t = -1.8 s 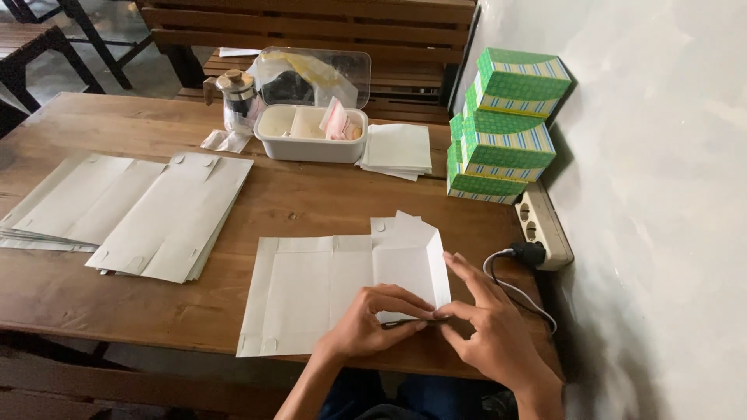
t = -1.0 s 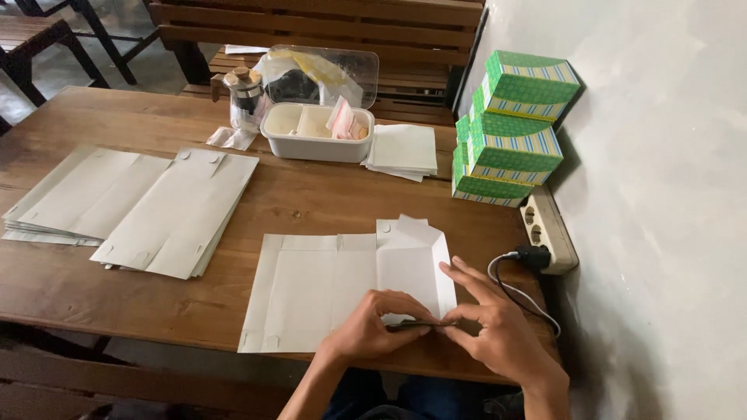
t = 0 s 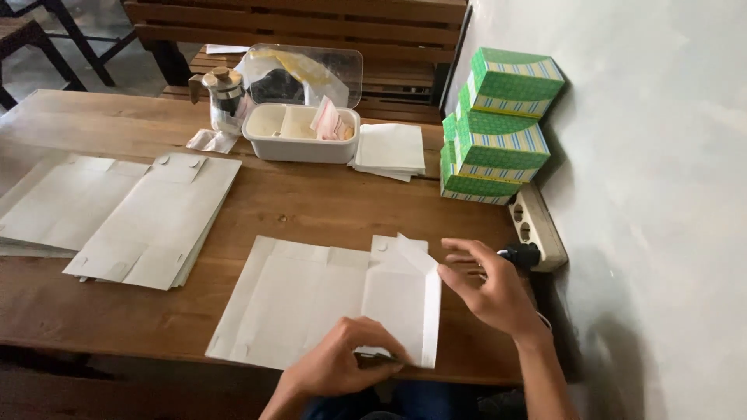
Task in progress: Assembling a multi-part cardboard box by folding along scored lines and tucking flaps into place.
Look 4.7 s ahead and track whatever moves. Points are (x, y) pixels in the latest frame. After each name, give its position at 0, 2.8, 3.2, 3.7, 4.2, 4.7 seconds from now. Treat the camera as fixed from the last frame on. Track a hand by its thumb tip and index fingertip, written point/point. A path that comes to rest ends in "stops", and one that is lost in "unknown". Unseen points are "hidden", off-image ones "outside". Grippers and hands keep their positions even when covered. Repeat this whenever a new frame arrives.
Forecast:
white and green folding cardboard box: (330, 303) (341, 274) (342, 278) (338, 265) (345, 263) (344, 269)
left hand: (403, 367)/(407, 362) (384, 410)/(380, 340) (353, 364)/(346, 363) (332, 336)/(334, 329) (288, 340)/(294, 342) (286, 309)/(290, 303)
right hand: (439, 274)/(439, 246) (375, 344)/(380, 306) (373, 353)/(372, 321) (367, 366)/(361, 339) (349, 363)/(345, 331) (328, 350)/(330, 340)

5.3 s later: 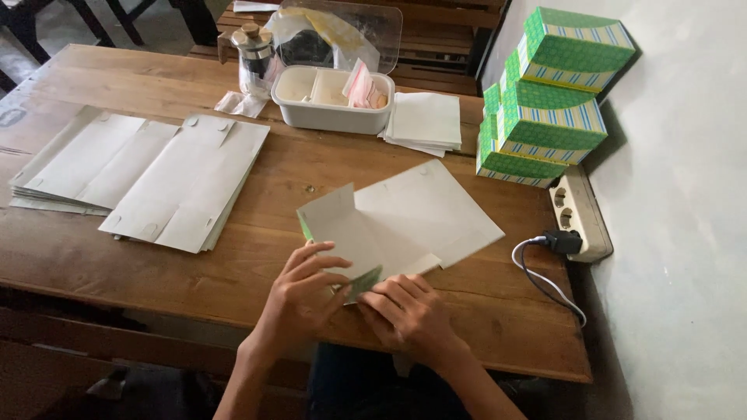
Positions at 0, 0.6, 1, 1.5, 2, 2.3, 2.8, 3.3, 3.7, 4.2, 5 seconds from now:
white and green folding cardboard box: (389, 233) (405, 237) (406, 239) stops
left hand: (350, 290)/(348, 286) (358, 294)/(369, 289) (362, 293)/(362, 294) (359, 303)/(368, 294) (361, 300)/(364, 300) (359, 304)/(366, 299) (358, 303)/(355, 305) (361, 306)/(369, 301) (381, 333)/(364, 302) (365, 320)/(365, 309) (362, 308)/(363, 306)
right hand: (359, 301)/(362, 298) (371, 311)/(363, 303) (371, 312)/(368, 305) (372, 312)/(366, 305) (372, 311)/(368, 307) (371, 312)/(365, 307) (372, 315)/(363, 309) (373, 314)/(364, 309) (377, 315)/(376, 309) (378, 313)/(375, 312) (377, 314)/(375, 314)

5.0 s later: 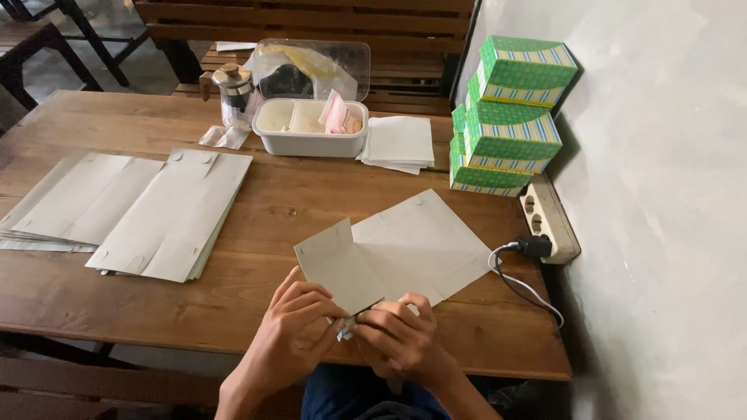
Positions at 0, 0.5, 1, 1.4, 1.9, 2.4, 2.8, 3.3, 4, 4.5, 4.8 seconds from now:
white and green folding cardboard box: (383, 257) (384, 257) (385, 258) (387, 259) (396, 264) (397, 267) (398, 268) (396, 265) (382, 267) (378, 263) (385, 253)
left hand: (343, 321)/(344, 319) (355, 339)/(353, 324) (351, 335)/(351, 333) (348, 331)/(348, 330) (351, 340)/(348, 338) (346, 339)/(345, 339) (347, 339)/(345, 332) (319, 323)/(333, 315) (341, 323)/(352, 323) (344, 320)/(357, 322) (355, 321)/(357, 309)
right hand: (356, 325)/(354, 326) (361, 323)/(359, 319) (354, 330)/(361, 325) (351, 327)/(358, 325) (365, 335)/(368, 343) (357, 337)/(355, 339) (351, 334)/(356, 333) (381, 338)/(378, 295) (409, 311)/(402, 304) (372, 295)/(378, 293) (365, 286)/(364, 283)

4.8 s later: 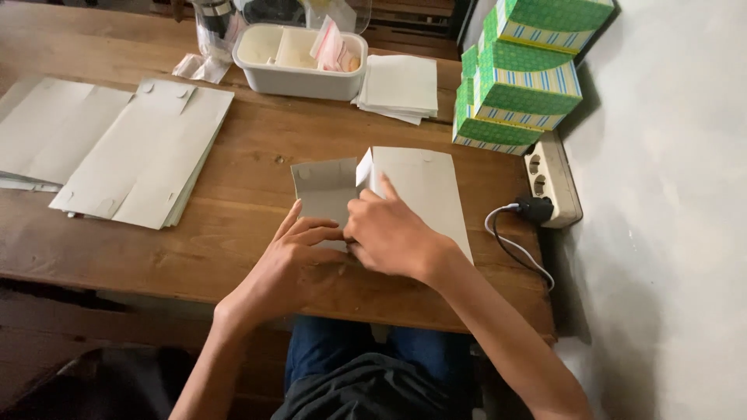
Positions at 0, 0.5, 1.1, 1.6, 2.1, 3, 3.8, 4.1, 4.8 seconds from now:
white and green folding cardboard box: (378, 210) (389, 207) (435, 232) (397, 218) (373, 232) (376, 236) (371, 237) (373, 237) (376, 233)
left hand: (343, 280)/(346, 267) (353, 282)/(356, 271) (419, 269)/(396, 280) (400, 260)/(400, 263) (396, 264)/(396, 274) (397, 270)/(402, 274) (397, 278)/(391, 282) (404, 284)/(399, 287) (402, 296)/(409, 287)
right hand: (355, 244)/(354, 240) (360, 249)/(356, 242) (423, 288)/(400, 315) (416, 273)/(416, 298) (413, 277)/(405, 292) (415, 278)/(406, 295) (414, 280)/(403, 295) (413, 282)/(404, 300) (414, 283)/(411, 289)

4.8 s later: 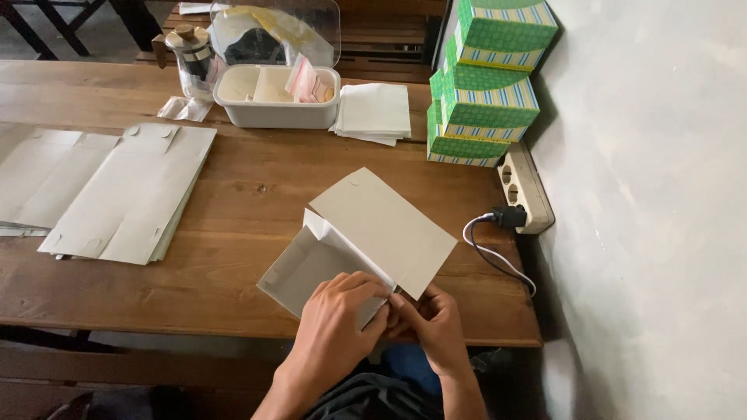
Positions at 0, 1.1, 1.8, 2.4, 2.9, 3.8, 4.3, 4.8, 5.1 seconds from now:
white and green folding cardboard box: (355, 250) (365, 248) (339, 229) (332, 251) (355, 257) (362, 254) (354, 250) stops
left hand: (383, 308)/(389, 299) (361, 305)/(346, 280) (351, 341)/(359, 297) (427, 299)/(424, 276) (414, 335)/(419, 278) (369, 332)/(363, 314) (356, 289)/(352, 281) (361, 284)/(364, 281) (366, 292)/(376, 287)
right hand: (395, 295)/(394, 301) (399, 297)/(396, 313) (395, 208)/(394, 209) (460, 288)/(459, 271) (422, 300)/(438, 268) (418, 296)/(427, 297) (430, 305)/(435, 314) (418, 303)/(420, 302) (391, 304)/(391, 302)

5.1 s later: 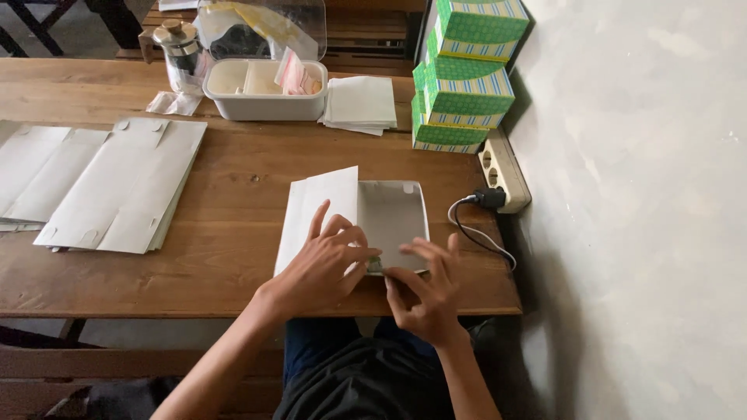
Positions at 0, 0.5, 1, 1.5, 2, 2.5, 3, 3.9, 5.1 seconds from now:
white and green folding cardboard box: (355, 225) (360, 223) (371, 225) (371, 232) (373, 233) (372, 233) (370, 232) (360, 241) (356, 234)
left hand: (364, 266)/(372, 262) (377, 261)/(382, 260) (385, 260)/(392, 261) (383, 261)/(392, 255) (385, 262)/(394, 255) (388, 271)/(392, 261) (389, 275)/(391, 251) (376, 277)/(380, 263) (358, 278)/(370, 276)
right hand: (387, 276)/(387, 274) (379, 274)/(379, 282) (388, 269)/(387, 273) (394, 265)/(387, 270) (396, 266)/(388, 275) (395, 266)/(391, 274) (392, 272)/(395, 271) (384, 279)/(387, 278) (430, 256)/(411, 252)

